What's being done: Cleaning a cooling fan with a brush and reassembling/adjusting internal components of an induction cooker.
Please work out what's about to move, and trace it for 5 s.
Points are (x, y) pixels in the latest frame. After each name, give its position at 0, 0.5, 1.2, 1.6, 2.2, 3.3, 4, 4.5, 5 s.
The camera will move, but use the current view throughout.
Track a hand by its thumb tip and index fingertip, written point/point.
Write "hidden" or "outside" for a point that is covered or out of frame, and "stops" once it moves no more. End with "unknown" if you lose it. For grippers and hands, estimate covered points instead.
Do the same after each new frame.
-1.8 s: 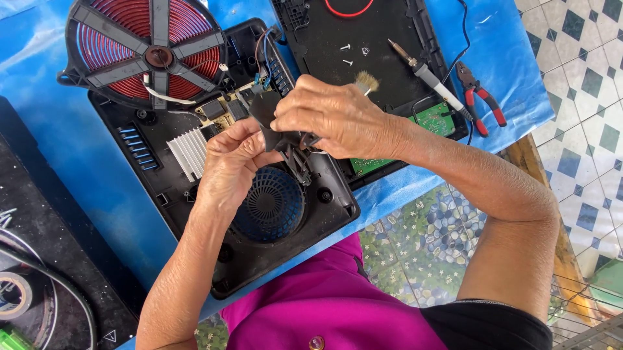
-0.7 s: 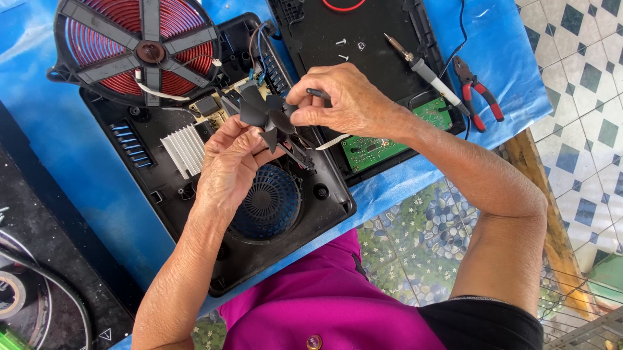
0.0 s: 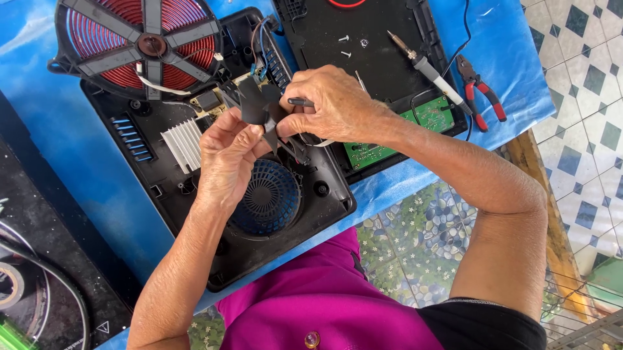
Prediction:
black cooling fan: (267, 115) (263, 109) (259, 119) (256, 118) (251, 134) (236, 152) (238, 149) (238, 134) (281, 112)
small paintbrush: (302, 102) (336, 121) (344, 135) (363, 136) (473, 80) hidden (384, 77) (367, 96) (367, 96)
left hand: (259, 125)/(257, 112) (246, 124)/(248, 112) (250, 123)/(242, 123) (258, 130)/(238, 115) (235, 164)/(221, 137) (227, 171)/(202, 150) (231, 165)/(208, 147) (245, 150)/(223, 138) (280, 128)/(256, 121)
right hand: (272, 129)/(287, 118) (318, 124)/(311, 109) (312, 136)/(313, 125) (334, 118)/(331, 118) (462, 64)/(454, 55) unknown

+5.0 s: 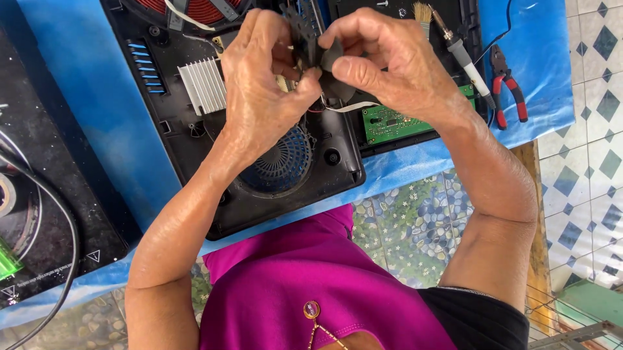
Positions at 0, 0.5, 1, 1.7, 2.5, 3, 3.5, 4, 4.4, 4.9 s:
black cooling fan: (317, 51) (325, 51) (333, 66) (272, 103) (265, 141) (272, 155) (270, 155) (270, 146) (294, 84) (317, 55)
left hand: (311, 71)/(290, 55) (325, 62)/(299, 48) (218, 61)/(217, 56) (215, 108)/(230, 101) (225, 152)/(226, 144) (232, 163)/(229, 149) (230, 162)/(233, 155) (223, 137)/(231, 132) (196, 100)/(197, 74) (199, 142)/(205, 133)
right hand: (332, 69)/(325, 44) (349, 39)/(344, 33) (380, 35)/(367, 31) (316, 96)/(308, 80) (287, 175)/(272, 170) (290, 188)/(272, 187) (319, 160)/(312, 152) (289, 140)/(292, 111) (315, 118)/(320, 89) (330, 96)/(333, 67)

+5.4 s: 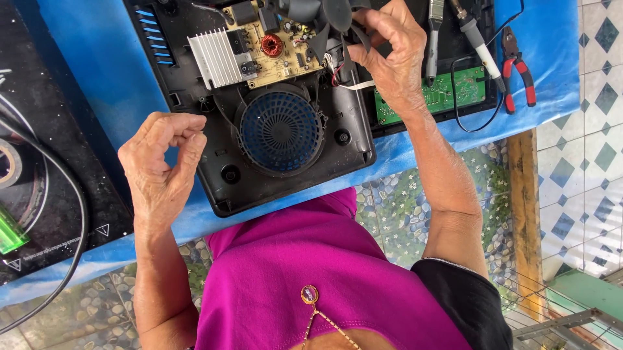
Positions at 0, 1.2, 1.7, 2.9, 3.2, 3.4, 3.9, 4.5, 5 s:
black cooling fan: (329, 16) (283, 71) (284, 71) (284, 62) (304, 73) (290, 79) (286, 117) (288, 129) (285, 133)
left hand: (197, 131)/(203, 124) (243, 110)/(233, 81) (254, 110)/(234, 75) (256, 99)/(234, 76) (275, 108)/(251, 84) (261, 114)/(243, 95) (257, 143)/(242, 121) (257, 148)/(246, 127) (247, 152)/(245, 130)
right hand: (348, 52)/(352, 14) (307, 80)/(302, 44) (314, 86)/(307, 49) (318, 99)/(325, 78) (320, 85)/(345, 85) (322, 88)/(339, 83) (329, 106)/(336, 102) (335, 111)/(335, 104) (329, 123)/(327, 108)

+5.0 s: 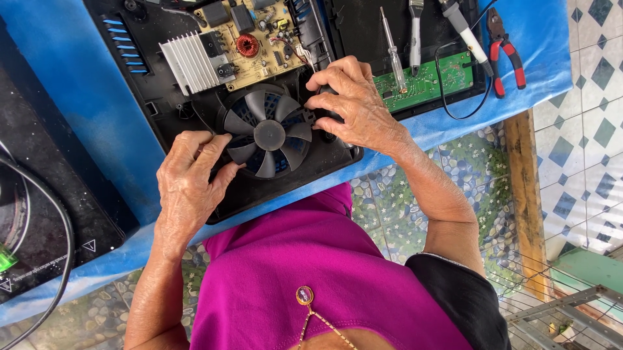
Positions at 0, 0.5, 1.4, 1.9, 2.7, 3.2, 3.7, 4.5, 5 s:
left hand: (231, 157)/(226, 135) (234, 162)/(226, 139) (231, 162)/(219, 162) (214, 161)/(215, 158) (217, 181)/(222, 170) (234, 168)/(224, 165) (228, 161)/(219, 165) stops
right hand: (314, 122)/(310, 107) (307, 129)/(301, 117) (304, 125)/(306, 122) (303, 126)/(313, 122) (304, 125)/(315, 122) (303, 124)/(313, 118) (312, 123)/(311, 111) (304, 124)/(307, 107) (305, 125)/(307, 107)

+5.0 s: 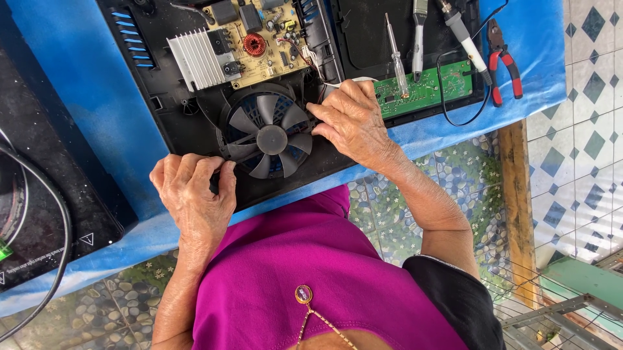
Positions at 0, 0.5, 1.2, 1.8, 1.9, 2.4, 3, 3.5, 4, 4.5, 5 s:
black cooling fan: (272, 139) (269, 135) (272, 138) (265, 125) (266, 124) (272, 112) (269, 132) (269, 138) (272, 142) (269, 139) (268, 138)
left hand: (226, 159)/(220, 166) (226, 160)/(220, 167) (229, 162)/(223, 167) (221, 153)/(216, 159) (220, 149)/(214, 151) (222, 132)/(223, 133) (216, 151)/(223, 149) (216, 154)/(223, 151) (218, 152)/(229, 153) (218, 146)/(225, 145) (228, 161)/(223, 145)
right hand: (307, 125)/(310, 107) (310, 124)/(309, 108) (307, 122)/(307, 107) (311, 119)/(306, 109) (310, 116)/(305, 107) (321, 98)/(312, 94) (321, 110)/(300, 97) (315, 115)/(300, 105) (316, 124)/(303, 114) (312, 132)/(302, 116) (295, 138)/(293, 116)

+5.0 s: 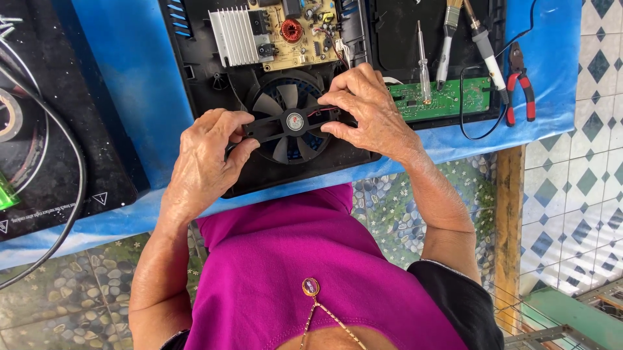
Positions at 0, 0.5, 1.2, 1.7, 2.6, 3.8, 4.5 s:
left hand: (253, 138)/(251, 121) (249, 136)/(252, 116) (256, 141)/(245, 125) (257, 137)/(246, 120) (257, 137)/(246, 120) (208, 110)/(168, 66) (200, 78)/(198, 71)
right hand: (319, 126)/(321, 103) (320, 125)/(325, 100) (318, 120)/(320, 103) (335, 114)/(333, 95) (333, 114)/(337, 105) (304, 125)/(308, 102) (364, 28)/(370, 19)

